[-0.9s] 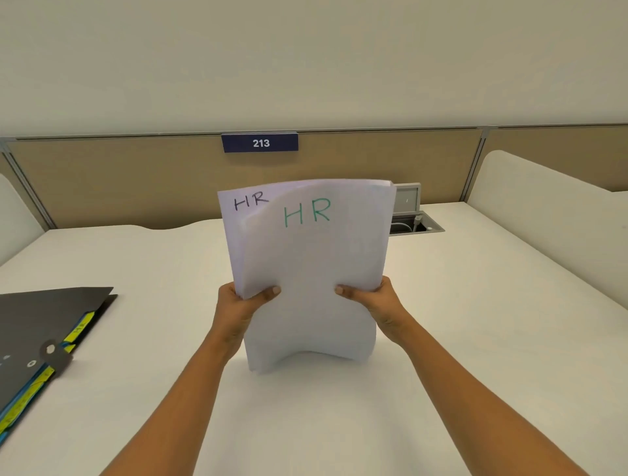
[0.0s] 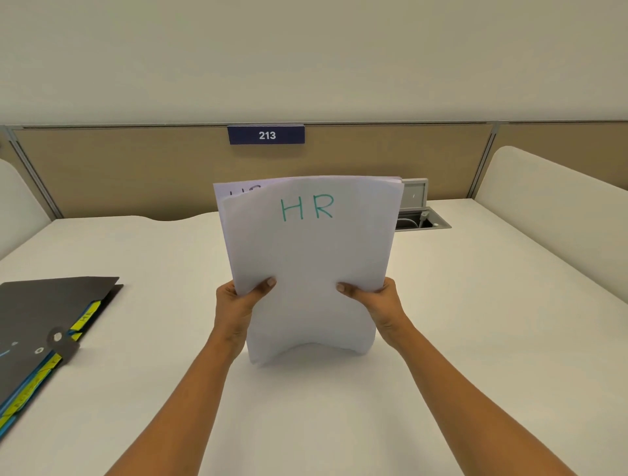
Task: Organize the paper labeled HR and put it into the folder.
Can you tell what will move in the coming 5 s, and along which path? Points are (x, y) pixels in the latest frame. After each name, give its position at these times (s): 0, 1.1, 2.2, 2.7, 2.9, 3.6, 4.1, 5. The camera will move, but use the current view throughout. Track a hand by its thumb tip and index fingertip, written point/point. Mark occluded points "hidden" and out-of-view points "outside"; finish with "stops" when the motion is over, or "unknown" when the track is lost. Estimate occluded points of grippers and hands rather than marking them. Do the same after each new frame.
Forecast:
stack of white papers labeled HR: (309, 265) (272, 302) (153, 332) (159, 327) (152, 330) (139, 340) (47, 359) (31, 370)
dark gray folder with yellow tabs: (39, 334) (39, 334) outside outside outside outside outside outside
left hand: (276, 285)/(271, 277) (231, 303)/(227, 298) (63, 336)/(31, 339) (47, 326)/(32, 346) (33, 327)/(24, 341) outside outside outside
right hand: (337, 289)/(341, 275) (304, 294)/(300, 292) (183, 320)/(185, 319) (188, 319)/(187, 319) (182, 320)/(182, 321) (169, 321)/(171, 330) (107, 333)/(109, 327) (118, 352)/(108, 332)

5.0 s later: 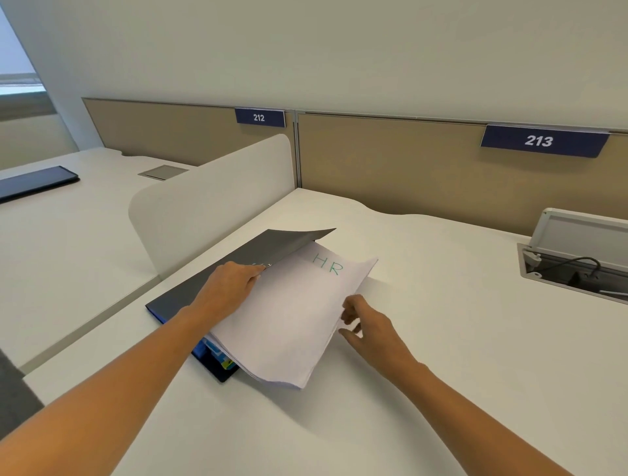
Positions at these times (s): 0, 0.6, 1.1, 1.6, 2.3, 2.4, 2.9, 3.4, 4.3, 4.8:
stack of white papers labeled HR: (285, 312) (278, 313) (266, 305) (274, 297) (294, 284) (294, 284) hidden hidden hidden hidden
dark gray folder with yellow tabs: (234, 280) (237, 278) (239, 277) (243, 281) (249, 288) (249, 289) (254, 299) (348, 337) (535, 417) (530, 417)
left hand: (255, 267)/(263, 260) (246, 278)/(269, 260) (249, 271)/(269, 254) (250, 274)/(269, 254) (261, 321)/(267, 300) (265, 325)/(270, 304) (292, 316)/(291, 297) (403, 360)/(400, 332) outside/(581, 401) outside/(580, 400)
right hand: (341, 330)/(340, 308) (317, 312)/(300, 310) (304, 333)/(289, 319) (311, 323)/(298, 316) (280, 310)/(301, 296) (282, 311)/(298, 296) (316, 312)/(315, 302) (449, 334)/(437, 319) outside (611, 429)/(606, 412)

